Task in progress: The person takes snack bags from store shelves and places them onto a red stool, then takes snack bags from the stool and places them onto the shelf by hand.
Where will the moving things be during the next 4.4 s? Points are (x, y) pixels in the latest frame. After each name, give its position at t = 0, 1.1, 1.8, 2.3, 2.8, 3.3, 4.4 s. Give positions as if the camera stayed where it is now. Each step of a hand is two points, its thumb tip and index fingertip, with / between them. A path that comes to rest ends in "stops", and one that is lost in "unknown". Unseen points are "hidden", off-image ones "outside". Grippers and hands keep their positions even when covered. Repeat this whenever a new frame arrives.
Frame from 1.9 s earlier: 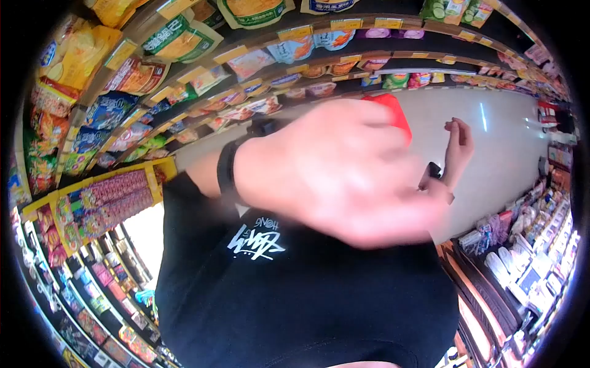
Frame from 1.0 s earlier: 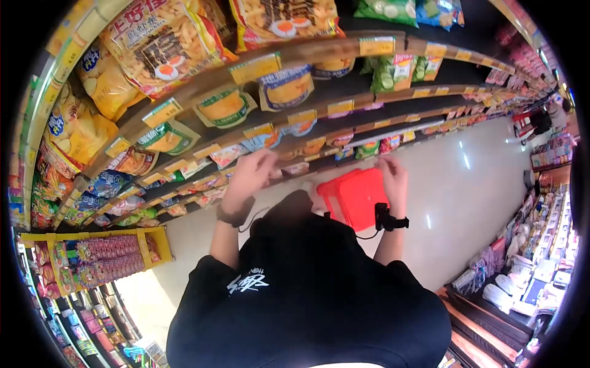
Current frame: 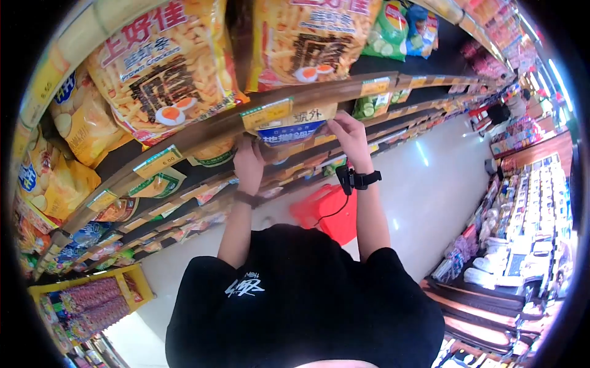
tan and blue rice crust snack pouch: (291, 131) (347, 184) (344, 223) (349, 206) (355, 203) (367, 210) (375, 217)
tan and blue rice crust snack pouch: (321, 96) (321, 96) (321, 96) (321, 96) (321, 96) (321, 96) (348, 105)
left hand: (254, 143)/(252, 140) (308, 185)/(308, 185) (323, 218)/(319, 217) (323, 204)/(320, 204) (319, 184)/(320, 184) (309, 86)/(308, 86) (339, 129)/(335, 129)
right hand: (331, 123)/(327, 124) (399, 185)/(401, 186) (373, 220)/(375, 223) (371, 205)/(374, 204) (362, 217)/(361, 216) (382, 198)/(381, 195) (393, 207)/(392, 204)

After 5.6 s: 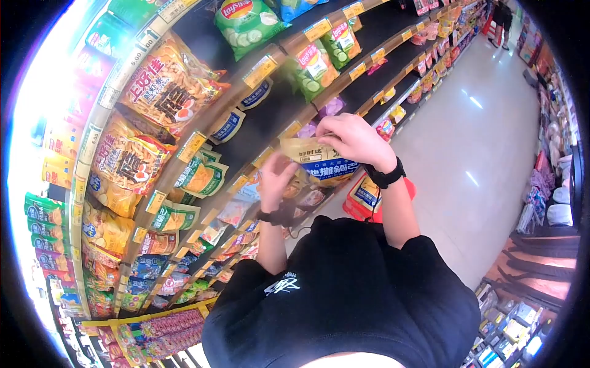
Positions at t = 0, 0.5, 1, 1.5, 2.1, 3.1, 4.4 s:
tan and blue rice crust snack pouch: (323, 163) (325, 166) (324, 163) (336, 155) (367, 156) (398, 206) (396, 204)
left hand: (295, 165)/(291, 152) (315, 169)/(303, 143) (312, 166)/(305, 148) (311, 178)/(306, 172) (322, 171)/(323, 169) (368, 210)/(369, 212) (370, 210)/(367, 211)
right hand: (322, 140)/(324, 135) (328, 135)/(330, 131) (331, 133)/(334, 129) (353, 127)/(356, 123) (391, 123)/(394, 122) (409, 181)/(412, 183) (416, 193)/(418, 193)

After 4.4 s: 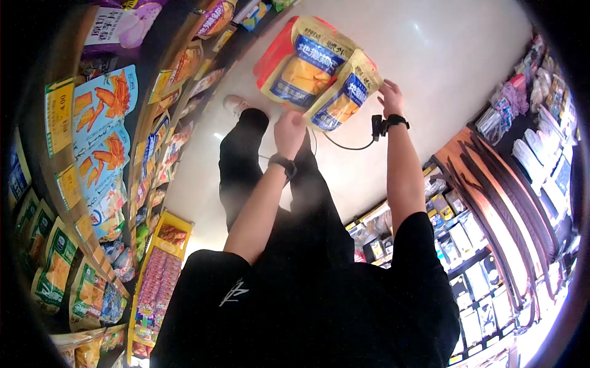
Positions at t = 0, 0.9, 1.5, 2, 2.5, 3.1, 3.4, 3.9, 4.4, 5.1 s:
tan and blue rice crust snack pouch: (346, 93) (411, 281) (60, 268) (38, 229) (31, 230) (32, 224) (31, 236) (29, 231) stops
left hand: (304, 117)/(299, 118) (241, 224)/(238, 213) (113, 267)/(113, 262) (74, 253)/(74, 247) (58, 242)/(60, 236) (54, 248)/(57, 243) (53, 253)/(56, 250) (46, 248)/(50, 246) (75, 252)/(79, 247) (210, 141)/(211, 144)
right hand: (382, 83)/(383, 80) (538, 304)/(539, 313) unknown

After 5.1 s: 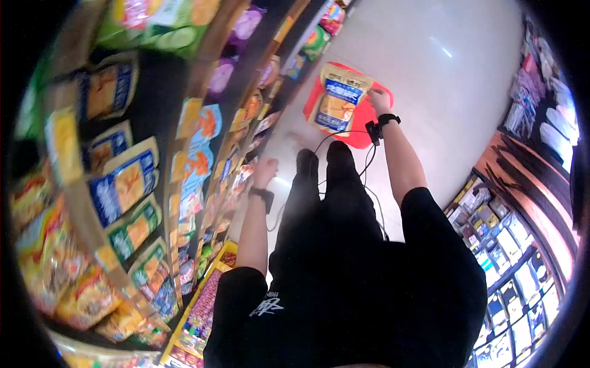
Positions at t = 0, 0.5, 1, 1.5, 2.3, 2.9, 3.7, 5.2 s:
tan and blue rice crust snack pouch: (338, 99) (338, 105) (302, 122) (180, 136) (173, 75) (171, 69) (177, 74) (167, 36)
left hand: (275, 160)/(275, 163) (310, 129)/(312, 125) (276, 159)/(273, 157) (214, 186)/(217, 180) (153, 160)/(151, 155) (153, 146)/(135, 142) (160, 162)/(134, 157) (138, 313)/(143, 314)
right hand: (367, 91)/(369, 89) (366, 81)/(365, 81) (344, 92)/(338, 84) (105, 122)/(104, 111) (135, 37)/(118, 30) (117, 63)/(106, 46) (96, 76)/(93, 69) (97, 289)/(99, 282)

